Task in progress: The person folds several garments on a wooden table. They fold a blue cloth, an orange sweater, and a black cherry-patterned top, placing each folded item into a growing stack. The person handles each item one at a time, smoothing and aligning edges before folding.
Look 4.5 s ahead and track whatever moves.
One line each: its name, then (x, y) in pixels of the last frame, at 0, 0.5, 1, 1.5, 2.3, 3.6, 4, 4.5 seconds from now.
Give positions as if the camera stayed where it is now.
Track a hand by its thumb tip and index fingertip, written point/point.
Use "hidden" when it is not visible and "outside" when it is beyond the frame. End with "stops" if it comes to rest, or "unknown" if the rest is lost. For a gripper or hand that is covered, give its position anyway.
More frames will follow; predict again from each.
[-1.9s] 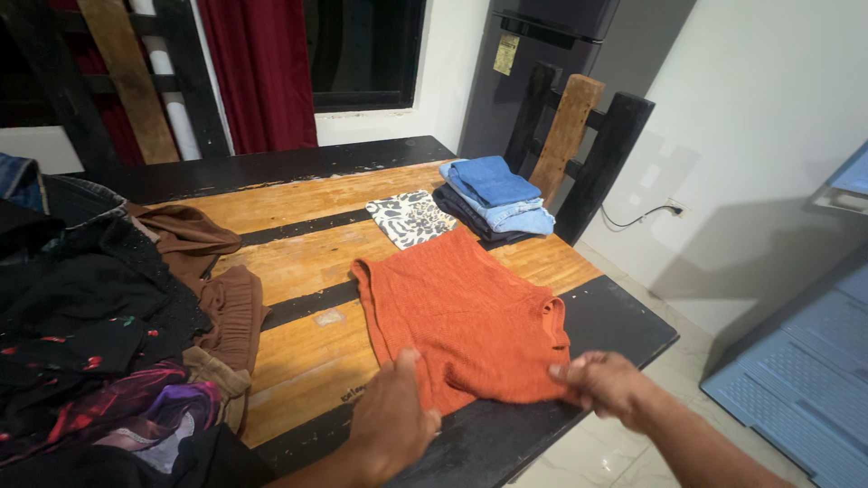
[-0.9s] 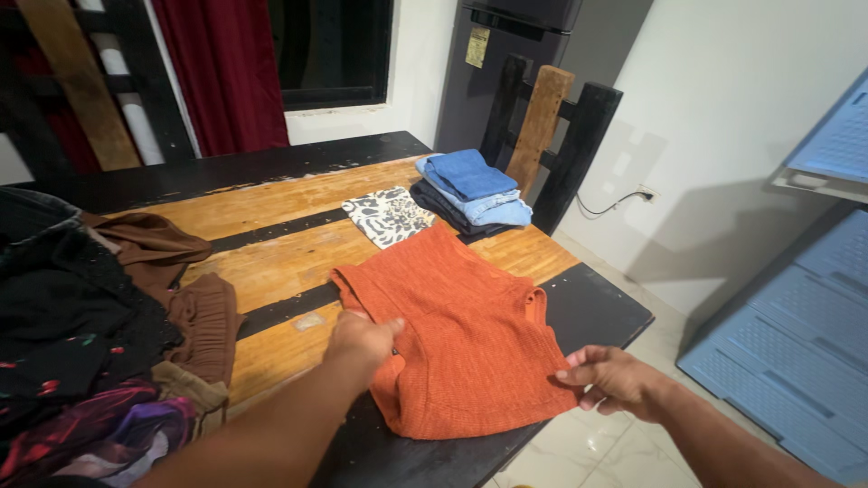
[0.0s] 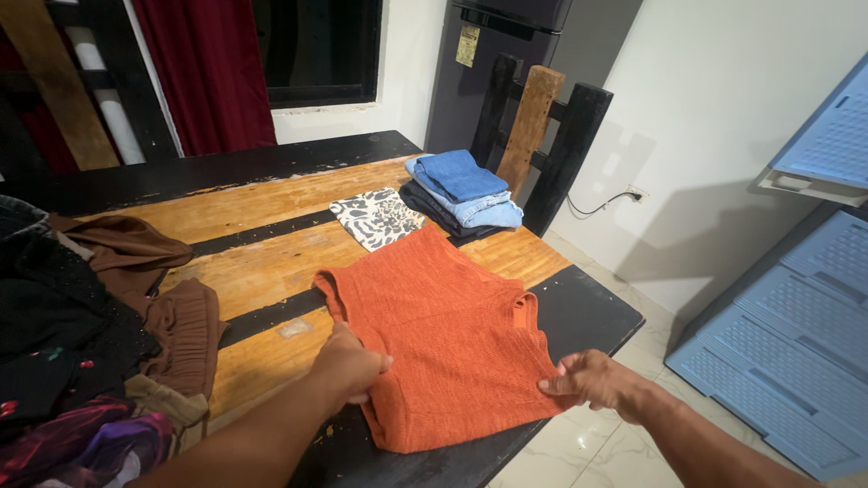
left hand: (387, 354)/(347, 329) (386, 356)/(342, 295) (442, 397)/(418, 322) (434, 417)/(409, 329) (396, 357)/(382, 280) (386, 316)/(368, 275) (343, 273)/(322, 277) (327, 288)/(301, 275)
right hand: (542, 388)/(569, 386) (559, 384)/(570, 391) (498, 310)/(515, 310) (511, 298)/(526, 301) (460, 269)/(473, 259) (422, 228)/(425, 213) (373, 278)/(374, 253) (365, 283)/(375, 246)

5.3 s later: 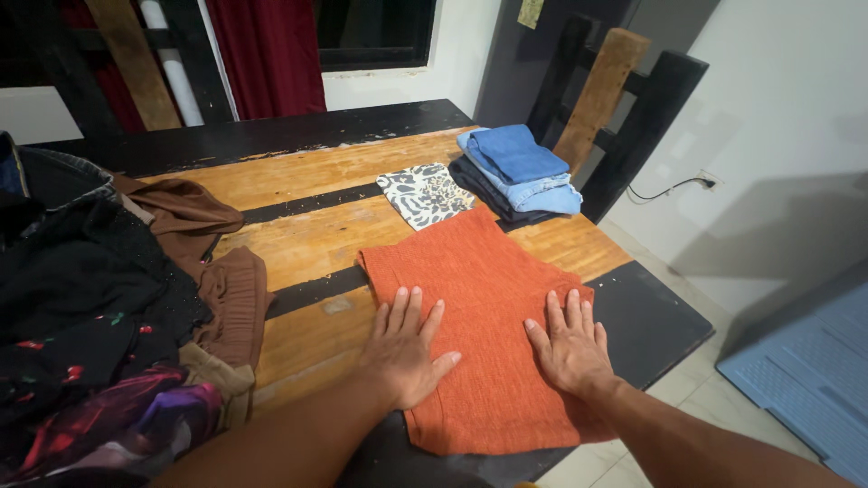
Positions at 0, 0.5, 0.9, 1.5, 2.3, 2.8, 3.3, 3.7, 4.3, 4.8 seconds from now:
orange knit sweater: (486, 332) (479, 334) (474, 328) (481, 315) (496, 323) (481, 302) (456, 311) (450, 314) (463, 318) (462, 315)
left hand: (459, 355)/(437, 299) (444, 417)/(443, 349) (439, 446)/(455, 400) (438, 424)/(447, 384) (406, 322)/(415, 327) (383, 309)/(390, 319) (359, 311)/(359, 329) (378, 315)/(323, 318) (401, 336)/(353, 324) (410, 374)/(387, 358)
right hand: (529, 324)/(554, 292) (497, 365)/(510, 321) (497, 362)/(508, 323) (580, 391)/(557, 365) (559, 274)/(550, 268) (523, 221)/(515, 230) (479, 238)/(485, 250) (464, 266)/(465, 249) (514, 333)/(519, 294) (511, 333)/(521, 294)

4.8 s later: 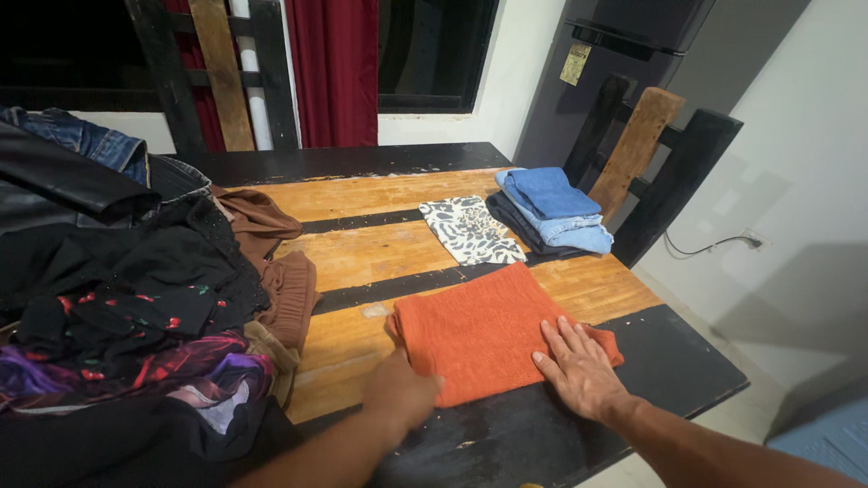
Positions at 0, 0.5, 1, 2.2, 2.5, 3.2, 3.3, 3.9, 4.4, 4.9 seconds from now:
orange knit sweater: (491, 333) (494, 340) (498, 339) (495, 340) (493, 340) (482, 352) (482, 350) (467, 352) (475, 356) (468, 351)
left hand: (440, 379)/(419, 363) (427, 342)/(391, 341) (417, 311)/(380, 304) (429, 329)/(422, 335) (419, 324)/(417, 333) (403, 339)/(403, 348) (404, 342)/(406, 345) (398, 344)/(401, 343) stops
right hand: (537, 357)/(549, 323) (521, 358)/(542, 324) (430, 354)/(437, 315) (487, 356)/(497, 318) (527, 366)/(539, 330) (450, 361)/(458, 319) (426, 358)/(433, 318) (464, 323)/(477, 292) (502, 293)/(512, 269) (496, 281)/(507, 264)

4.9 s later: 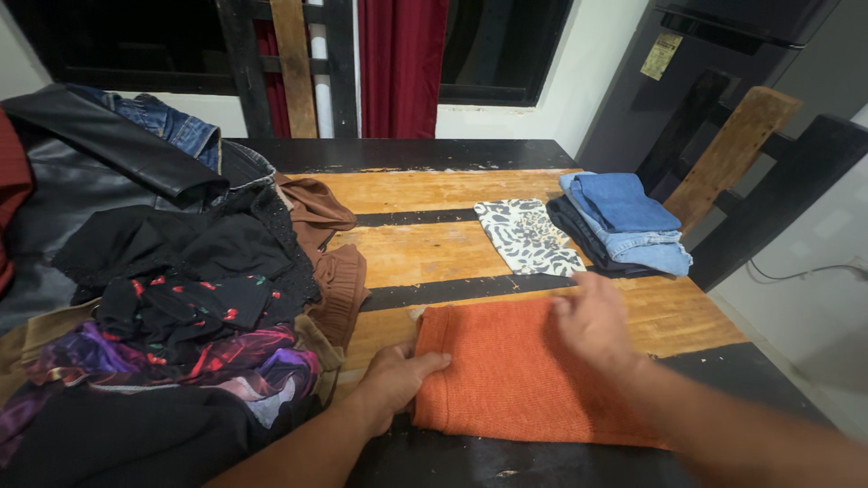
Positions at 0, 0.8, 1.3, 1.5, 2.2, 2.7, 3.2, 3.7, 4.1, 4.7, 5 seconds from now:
orange knit sweater: (522, 373) (525, 372) (520, 365) (512, 374) (558, 370) (553, 377) (541, 373) (540, 373) (535, 371) (562, 384) (561, 340)
left hand: (445, 356)/(444, 355) (438, 348)/(442, 349) (470, 304)/(455, 319) (523, 291)/(514, 314) (533, 378)/(523, 333) (537, 421)/(514, 346) (550, 427)/(539, 340) (531, 420)/(522, 351) (495, 422)/(526, 372) (572, 333)/(570, 325) (491, 271)/(468, 275)
right hand: (558, 298)/(572, 280) (481, 371)/(497, 327) (493, 308)/(463, 320) (533, 286)/(486, 296) (591, 347)/(588, 335) (597, 356)/(606, 341) (557, 385)/(561, 343) (561, 389)/(560, 349) (551, 404)/(560, 359) (570, 378)/(565, 359) (613, 312)/(586, 305)

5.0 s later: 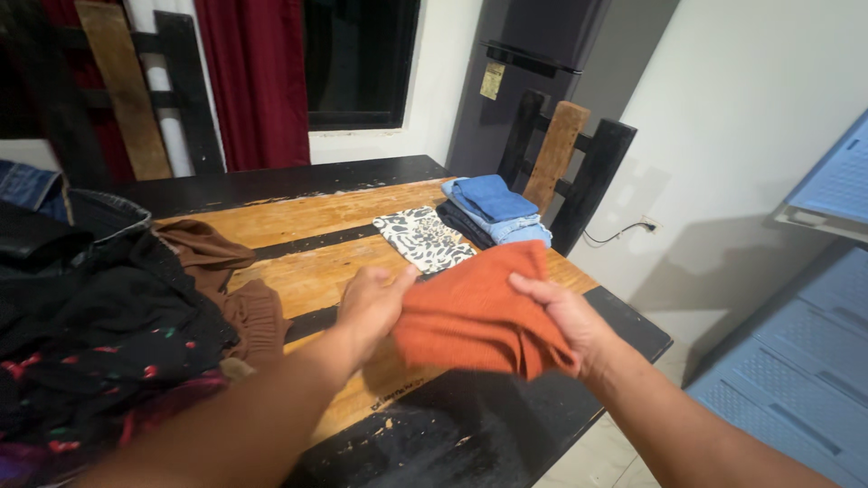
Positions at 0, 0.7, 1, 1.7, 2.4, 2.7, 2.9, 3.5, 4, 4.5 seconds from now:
orange knit sweater: (481, 312) (463, 285) (448, 272) (426, 229) (431, 224) (433, 222) (429, 228) (425, 222) (428, 227) (430, 229)
left hand: (414, 269)/(393, 279) (444, 272)/(444, 271) (443, 254)/(439, 250) (428, 213)/(413, 212) (428, 230)/(398, 219) (421, 223)/(399, 206) (415, 233)/(393, 218) (450, 244)/(427, 220) (443, 255)/(419, 231) (431, 282)/(410, 254)
right hand: (515, 277)/(494, 279) (492, 281)/(481, 269) (501, 243)/(480, 246) (462, 218)/(458, 223) (465, 228)/(465, 232) (461, 212)/(462, 213) (463, 224)/(461, 228) (445, 239)/(442, 217) (405, 225)/(400, 209) (418, 258)/(413, 231)

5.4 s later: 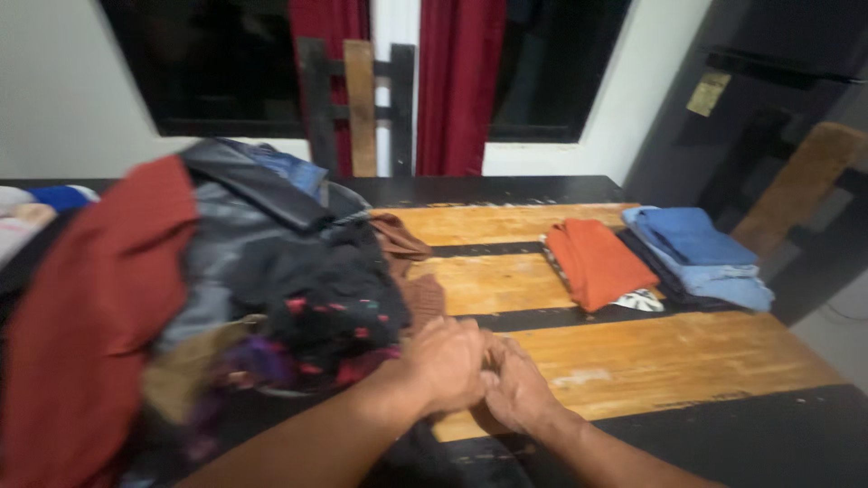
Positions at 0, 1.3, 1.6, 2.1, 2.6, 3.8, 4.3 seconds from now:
black cherry-patterned top: (323, 325) (323, 325) (323, 325) (323, 325) (305, 339) (349, 328) (489, 287)
black lace-trimmed garment: (325, 268) (387, 282) (351, 265) (321, 262) (306, 261) (224, 294) (224, 294)
left hand: (492, 382)/(493, 360) (406, 349)/(427, 301) (335, 395)/(361, 336) (264, 276)/(245, 255) (245, 268)/(240, 261) (349, 325)/(349, 314) (460, 320)/(457, 276)
right hand: (484, 376)/(469, 346) (425, 317)/(427, 293) (412, 267)/(418, 261) (293, 389)/(299, 319) (290, 376)/(303, 322) (382, 355)/(396, 303) (507, 274)/(489, 268)

